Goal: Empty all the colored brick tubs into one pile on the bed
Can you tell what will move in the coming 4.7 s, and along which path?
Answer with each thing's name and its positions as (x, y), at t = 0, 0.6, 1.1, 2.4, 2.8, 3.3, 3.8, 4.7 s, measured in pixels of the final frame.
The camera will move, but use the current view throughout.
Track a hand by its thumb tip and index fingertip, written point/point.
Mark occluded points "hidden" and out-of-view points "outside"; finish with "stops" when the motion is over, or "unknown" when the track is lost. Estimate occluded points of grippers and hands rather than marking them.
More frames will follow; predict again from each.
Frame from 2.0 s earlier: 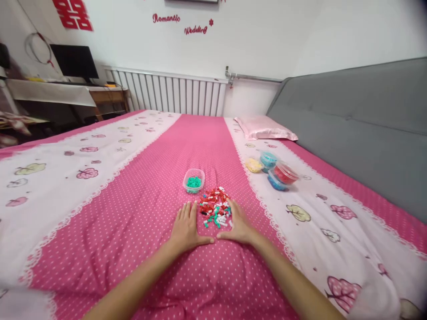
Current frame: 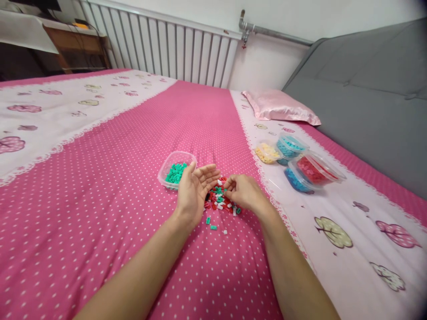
right hand: (228, 194)/(225, 191) (227, 193)/(222, 190) (227, 177)/(226, 175) (240, 187)/(236, 187) (236, 197)/(234, 198) (239, 186)/(237, 189) (234, 170)/(232, 164) (246, 203)/(234, 199)

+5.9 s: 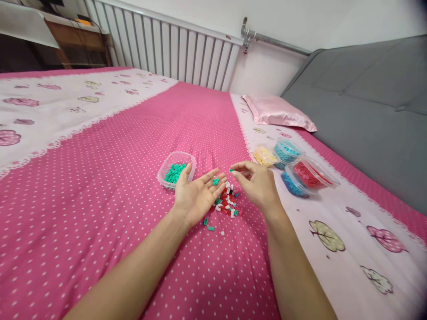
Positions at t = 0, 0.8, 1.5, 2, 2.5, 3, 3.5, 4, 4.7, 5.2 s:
right hand: (234, 171)/(230, 169) (239, 200)/(234, 198) (239, 203)/(235, 203) (239, 186)/(233, 182) (233, 177)/(226, 163) (237, 179)/(232, 174) (234, 216)/(231, 211) (238, 215)/(233, 212) (236, 207)/(234, 207) (236, 186)/(232, 186)

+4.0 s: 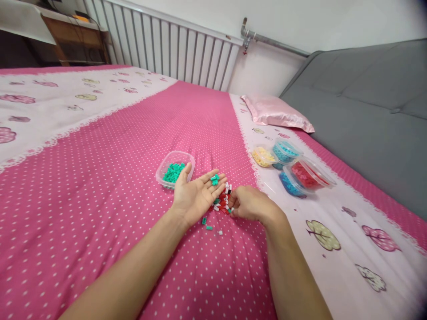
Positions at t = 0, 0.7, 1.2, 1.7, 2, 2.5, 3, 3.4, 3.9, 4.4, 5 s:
handful of small green bricks: (215, 180) (215, 180) (216, 181) (217, 181) (216, 181) (212, 179) (212, 178) (215, 181) (218, 184) (219, 184) (202, 165)
left hand: (194, 165)/(218, 171) (195, 165)/(217, 170) (196, 165)/(220, 172) (197, 166)/(220, 171) (193, 164)/(219, 170) (189, 163)/(215, 168) (190, 163)/(215, 168) (195, 165)/(218, 170) (198, 166)/(224, 173) (199, 165)/(223, 173) (171, 146)/(203, 153)
right hand: (236, 214)/(231, 211) (234, 207)/(233, 207) (234, 186)/(231, 186) (233, 177)/(231, 174) (217, 227)/(208, 221) (210, 241)/(205, 227) (217, 235)/(209, 236) (228, 188)/(223, 184) (228, 182)/(222, 174) (230, 174)/(225, 168) (232, 171)/(231, 163)

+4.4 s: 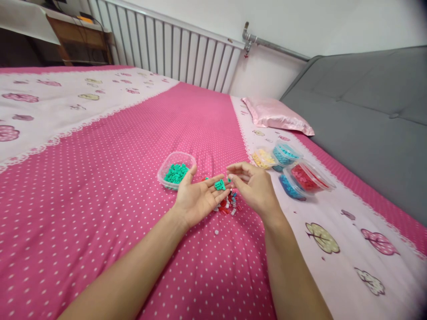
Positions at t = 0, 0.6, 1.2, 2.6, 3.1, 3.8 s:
handful of small green bricks: (220, 185) (204, 166) hidden hidden hidden hidden
left hand: (201, 166)/(224, 174) (174, 147)/(204, 154) (138, 135)/(178, 141) (152, 274)/(158, 229) (74, 271)/(73, 228) (72, 270)/(72, 228)
right hand: (231, 176)/(226, 170) (233, 172)/(233, 164) (230, 178)/(229, 170) (285, 274)/(280, 245) (326, 299)/(332, 276) (327, 300)/(335, 281)

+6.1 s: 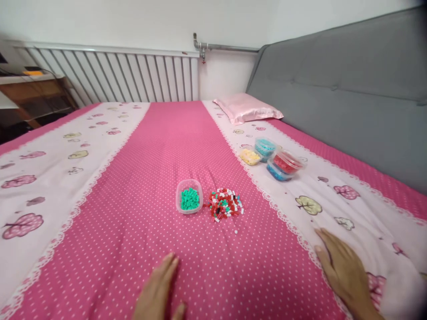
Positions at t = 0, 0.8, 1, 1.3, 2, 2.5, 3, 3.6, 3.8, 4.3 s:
pile of mixed red, white and green bricks: (225, 204) (233, 200) (234, 198) (233, 197) (230, 201) (232, 204) (232, 200) (230, 200) (228, 203) (226, 202)
left hand: (187, 302)/(186, 260) (235, 200)/(228, 186) (239, 209)/(239, 195) (239, 207)/(244, 200) (227, 195)/(217, 184) (233, 204)/(222, 188) (233, 202)/(218, 187) (230, 200)/(210, 187) stops
right hand: (318, 249)/(316, 230) (321, 244)/(322, 233) (315, 223)/(315, 217) (240, 165)/(239, 162) (230, 181)/(230, 181) (224, 179)/(221, 179) (243, 177)/(246, 172) (222, 177)/(216, 175) (217, 184)/(210, 185) (215, 182)/(210, 181)

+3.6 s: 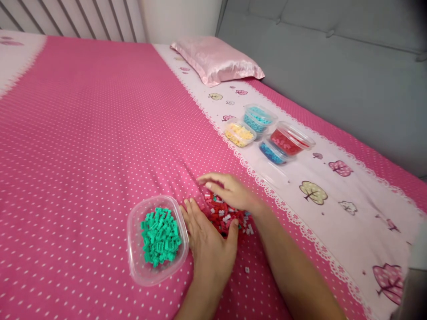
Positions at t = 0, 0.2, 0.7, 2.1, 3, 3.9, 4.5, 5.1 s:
pile of mixed red, white and green bricks: (225, 214) (224, 221) (220, 220) (219, 210) (216, 204) (212, 195) (220, 199) (218, 206)
left hand: (229, 219)/(192, 200) (228, 219)/(193, 199) (228, 220)/(196, 199) (204, 220)/(207, 191) (216, 209)/(211, 189) (216, 204)/(204, 185) (219, 206)/(208, 187) (270, 270)/(265, 280)
right hand: (210, 182)/(200, 180) (204, 195)/(190, 198) (200, 194)/(190, 192) (226, 219)/(230, 197) (223, 210)/(219, 193) (202, 207)/(206, 178) (212, 174)/(209, 169) (233, 179)/(225, 179)

